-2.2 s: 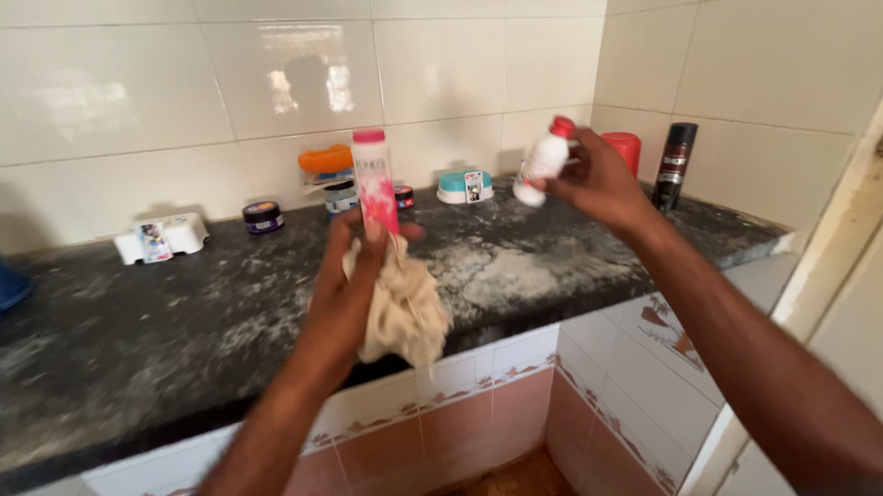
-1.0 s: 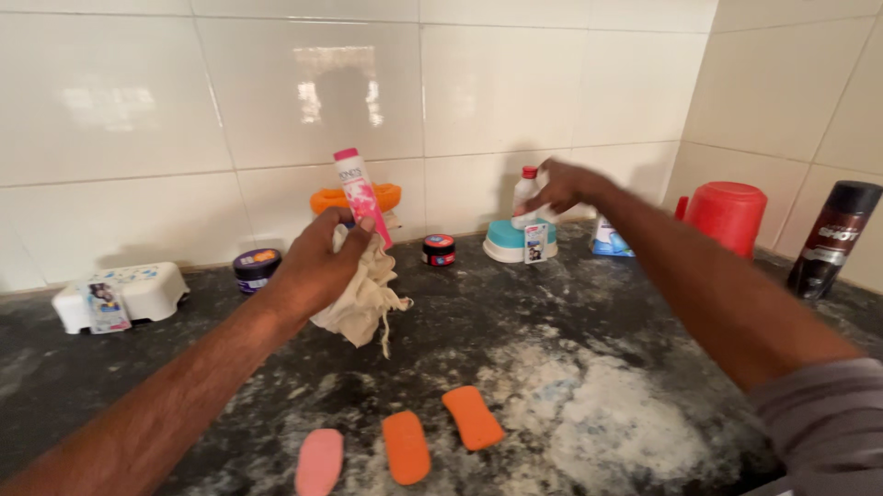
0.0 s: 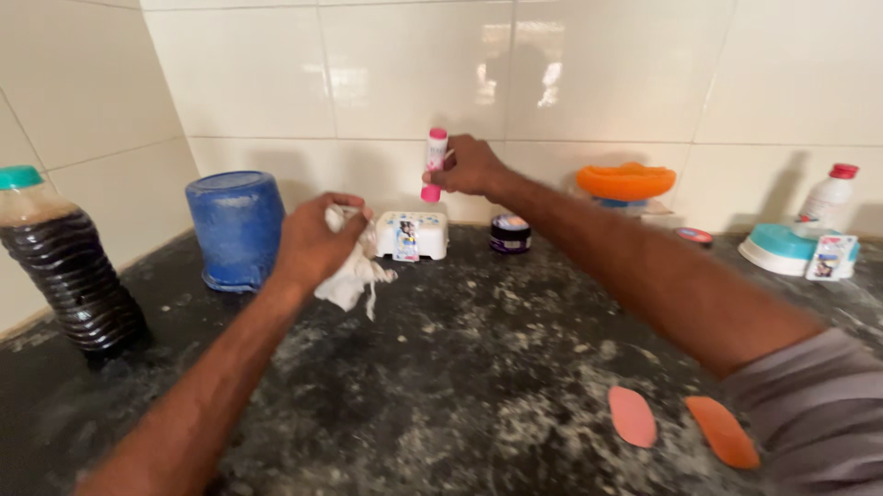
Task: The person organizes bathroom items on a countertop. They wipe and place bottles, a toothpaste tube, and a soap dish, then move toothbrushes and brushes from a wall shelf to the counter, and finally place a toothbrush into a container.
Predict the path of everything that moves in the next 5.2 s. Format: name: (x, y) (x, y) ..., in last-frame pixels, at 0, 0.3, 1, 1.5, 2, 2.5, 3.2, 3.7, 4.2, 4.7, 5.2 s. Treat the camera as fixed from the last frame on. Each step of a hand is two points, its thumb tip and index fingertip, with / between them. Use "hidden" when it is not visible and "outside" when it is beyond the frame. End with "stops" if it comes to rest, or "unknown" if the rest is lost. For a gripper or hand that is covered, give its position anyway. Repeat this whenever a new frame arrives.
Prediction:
white cloth: (350, 269) (365, 277) (367, 304) (323, 424) outside hidden hidden hidden hidden hidden hidden
pink and white talc bottle: (435, 164) (406, 183) (418, 201) stops
left hand: (366, 216)/(355, 207) (381, 230)/(370, 223) (375, 239)/(370, 239) (239, 325)/(325, 290) unknown
right hand: (426, 178)/(438, 169) (407, 204)/(418, 193) (428, 155)/(448, 117) outside/(297, 370) outside unknown

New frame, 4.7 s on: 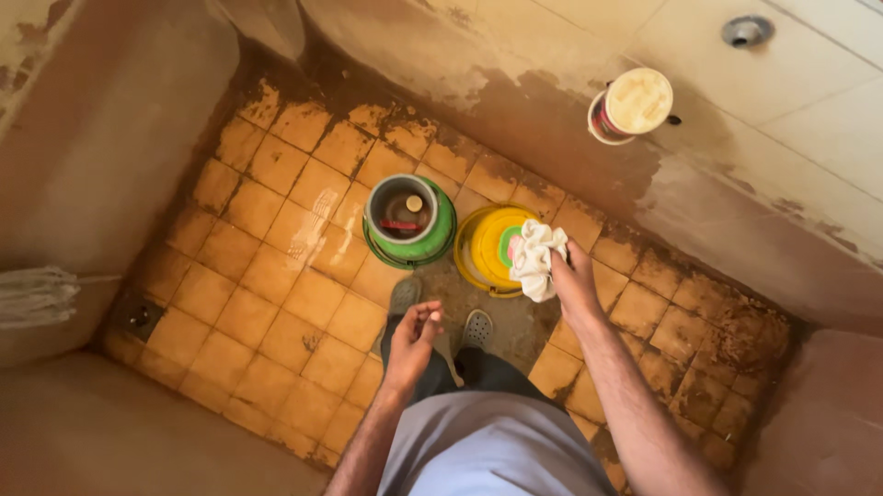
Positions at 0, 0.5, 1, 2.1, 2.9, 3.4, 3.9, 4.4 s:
white cloth: (535, 258) (512, 257) (502, 266) (633, 360) outside outside hidden hidden
red toothpaste tube: (402, 225) (402, 225) (425, 236) (624, 350) (792, 427) outside hidden hidden
left hand: (436, 315)/(438, 306) (430, 255)/(427, 250) (415, 247)/(414, 251) (629, 326)/(640, 327) (840, 419)/(848, 395) outside outside unknown
right hand: (549, 247)/(542, 237) (525, 247)/(523, 238) (512, 262)/(512, 252) (626, 358)/(638, 333) outside outside unknown

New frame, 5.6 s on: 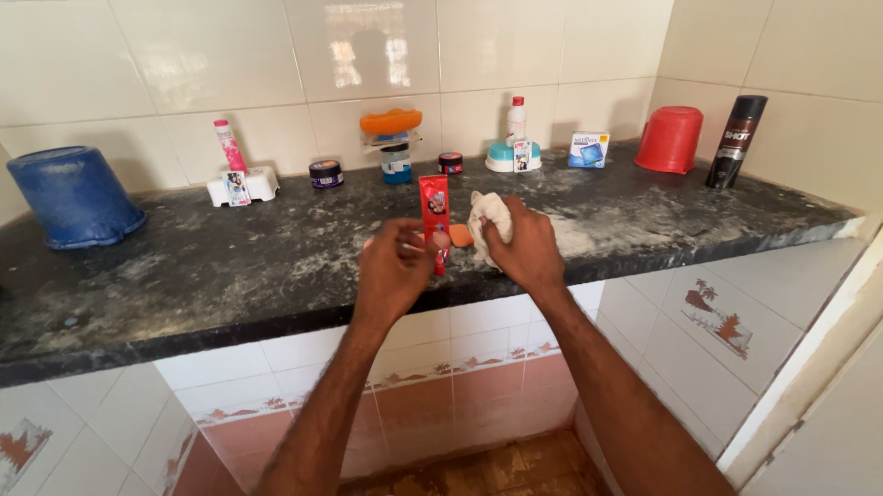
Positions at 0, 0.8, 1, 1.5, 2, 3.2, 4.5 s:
white cloth: (488, 225) outside outside outside hidden outside outside
left hand: (442, 240)/(420, 226) outside outside unknown
right hand: (485, 221)/(499, 211) outside outside outside unknown

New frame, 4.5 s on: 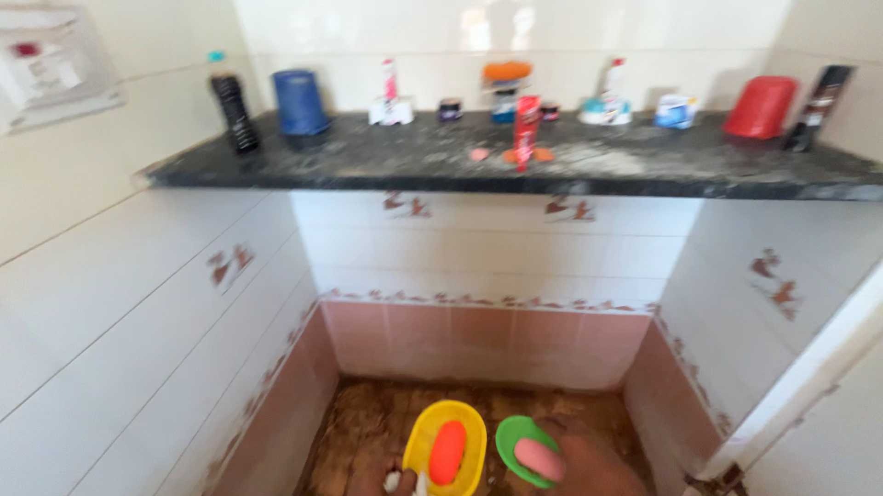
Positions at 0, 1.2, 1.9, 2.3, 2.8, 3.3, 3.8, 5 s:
white cloth: (403, 482) (559, 221) (646, 194) (647, 187) (643, 189) (629, 197) (615, 208) (186, 196)
green soap dish with pink soap: (531, 452) (788, 142) (819, 143) (821, 140) (820, 140) (818, 143) (804, 108) (804, 108)
yellow soap dish with orange soap: (446, 449) (618, 227) (686, 196) (687, 186) (679, 187) (661, 197) (645, 204) (240, 173)
left hand: (411, 465)/(406, 466) (588, 184)/(586, 195) (671, 155)/(657, 167) (670, 147)/(658, 157) (663, 151)/(651, 160) (648, 159)/(637, 170) (632, 169)/(619, 180) (185, 150)/(190, 164)
right hand: (538, 470)/(536, 413) (791, 174)/(774, 123) (808, 157)/(823, 129) (814, 155)/(850, 129) (811, 153)/(844, 130) (807, 157)/(843, 127) (794, 111)/(838, 73) (273, 125)/(270, 109)

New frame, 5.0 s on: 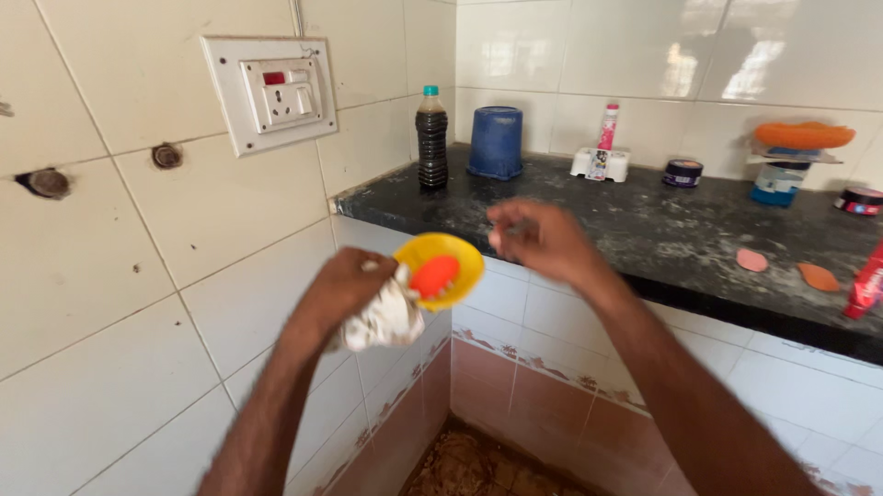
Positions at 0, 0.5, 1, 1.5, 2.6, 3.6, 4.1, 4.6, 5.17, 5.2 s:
white cloth: (382, 317) (337, 230) (334, 216) (339, 215) (520, 226) (809, 424) outside outside hidden hidden
yellow soap dish with orange soap: (436, 271) (376, 208) (378, 204) (387, 203) (388, 192) (388, 192) hidden hidden hidden hidden
dark liquid bottle with teal cap: (432, 141) (432, 141) (405, 129) (408, 135) (431, 137) (431, 137) hidden hidden hidden hidden
left hand: (393, 266)/(393, 274) (343, 196)/(340, 214) (342, 192)/(341, 205) (347, 191)/(348, 201) (512, 210)/(546, 209) (790, 468)/(768, 426) outside unknown
right hand: (493, 242)/(492, 216) (416, 167)/(443, 132) (410, 163)/(430, 135) (414, 165)/(433, 136) (506, 244)/(517, 203) (829, 450)/(836, 402) outside outside unknown

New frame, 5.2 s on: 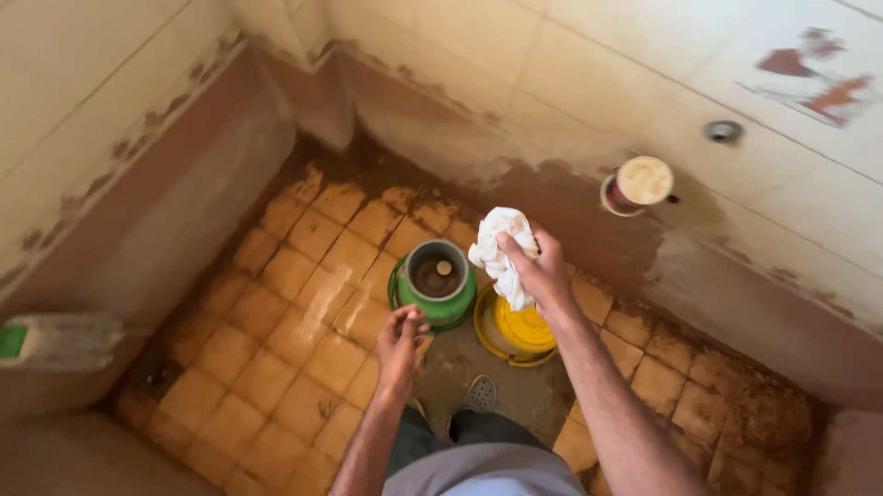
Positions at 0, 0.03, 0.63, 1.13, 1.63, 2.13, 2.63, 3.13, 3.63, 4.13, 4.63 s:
white cloth: (504, 252) (495, 248) (341, 153) outside outside outside outside outside outside outside outside
left hand: (410, 317)/(414, 311) (408, 310)/(413, 305) (280, 249)/(290, 243) outside outside outside outside outside outside outside outside
right hand: (501, 241)/(502, 233) (493, 235)/(493, 228) (333, 138)/(340, 131) outside outside outside outside outside outside outside outside

